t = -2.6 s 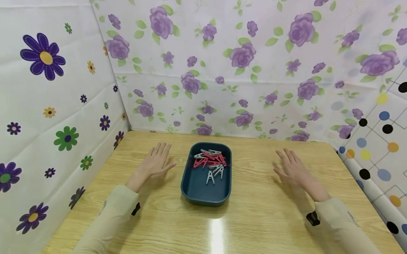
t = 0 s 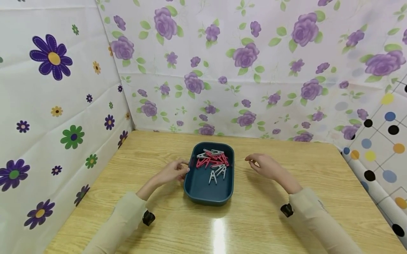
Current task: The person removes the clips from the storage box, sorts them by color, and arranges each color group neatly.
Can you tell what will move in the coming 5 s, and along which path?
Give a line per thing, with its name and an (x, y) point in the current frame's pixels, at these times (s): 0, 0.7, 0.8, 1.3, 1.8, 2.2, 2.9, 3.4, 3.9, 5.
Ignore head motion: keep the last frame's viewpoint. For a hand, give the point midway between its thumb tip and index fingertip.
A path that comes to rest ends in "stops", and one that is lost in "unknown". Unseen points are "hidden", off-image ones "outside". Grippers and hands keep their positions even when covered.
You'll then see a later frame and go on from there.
light gray clothes clip: (213, 176) (213, 176) (213, 176) (213, 176) (213, 176) (213, 176) (212, 175) (209, 174) (207, 169) (223, 152)
right hand: (243, 160) (233, 161) (232, 161) (223, 163) (215, 171) (209, 174) (211, 181) (211, 177) (208, 170) (223, 156)

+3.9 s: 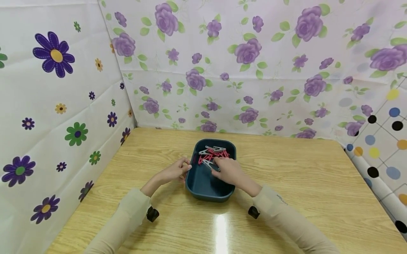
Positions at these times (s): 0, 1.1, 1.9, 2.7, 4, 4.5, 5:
light gray clothes clip: (209, 165) (225, 149) (234, 148) (243, 151) (250, 159) (250, 160) hidden
right hand: (210, 167) (224, 153) (232, 152) (240, 156) (247, 164) (247, 164) (243, 156)

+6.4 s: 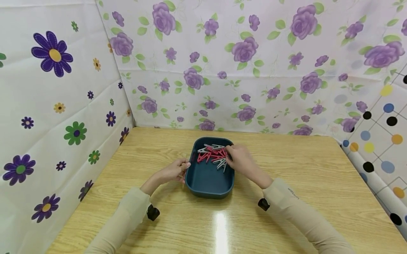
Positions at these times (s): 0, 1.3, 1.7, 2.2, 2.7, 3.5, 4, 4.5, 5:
light gray clothes clip: (223, 164) (223, 164) (220, 167) (218, 167) (218, 164) (219, 159) (220, 154) (225, 149) (230, 147)
right hand: (222, 153) (220, 168) (221, 168) (216, 167) (216, 168) (221, 162) (220, 155) (224, 151) (230, 149)

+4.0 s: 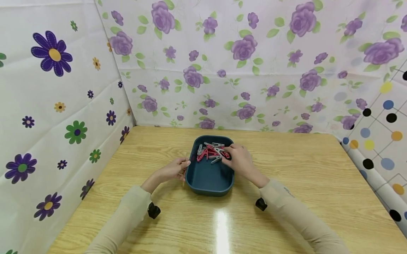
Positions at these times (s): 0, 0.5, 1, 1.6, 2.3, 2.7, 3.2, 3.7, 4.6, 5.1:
light gray clothes clip: (220, 152) (224, 147) (230, 144) (241, 146) (250, 150) (254, 152) (255, 155) (256, 156) hidden hidden
right hand: (220, 153) (224, 150) (230, 147) (238, 148) (245, 151) (249, 155) (254, 160) (253, 163) (251, 154) (245, 152)

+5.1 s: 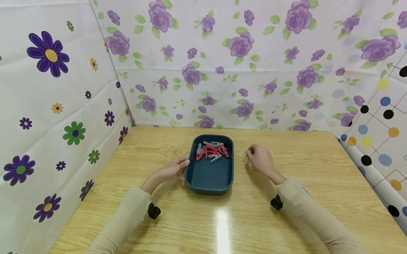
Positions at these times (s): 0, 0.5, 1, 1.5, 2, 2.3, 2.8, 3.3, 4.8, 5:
light gray clothes clip: (216, 157) (216, 157) (216, 157) (216, 157) (216, 157) (215, 160) (214, 164) (217, 167) (214, 154) (215, 153)
right hand: (245, 150) (237, 148) (227, 151) (219, 154) (211, 160) (209, 163) (214, 168) (215, 170) (215, 155) (216, 155)

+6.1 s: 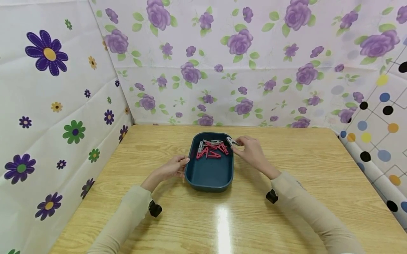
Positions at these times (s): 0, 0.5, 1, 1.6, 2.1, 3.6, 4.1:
light gray clothes clip: (231, 142) (242, 143) (251, 145) (259, 148) (260, 151) (259, 149) hidden
right hand: (230, 145) (239, 145) (247, 149) (256, 153) (257, 155) (254, 146) (245, 143)

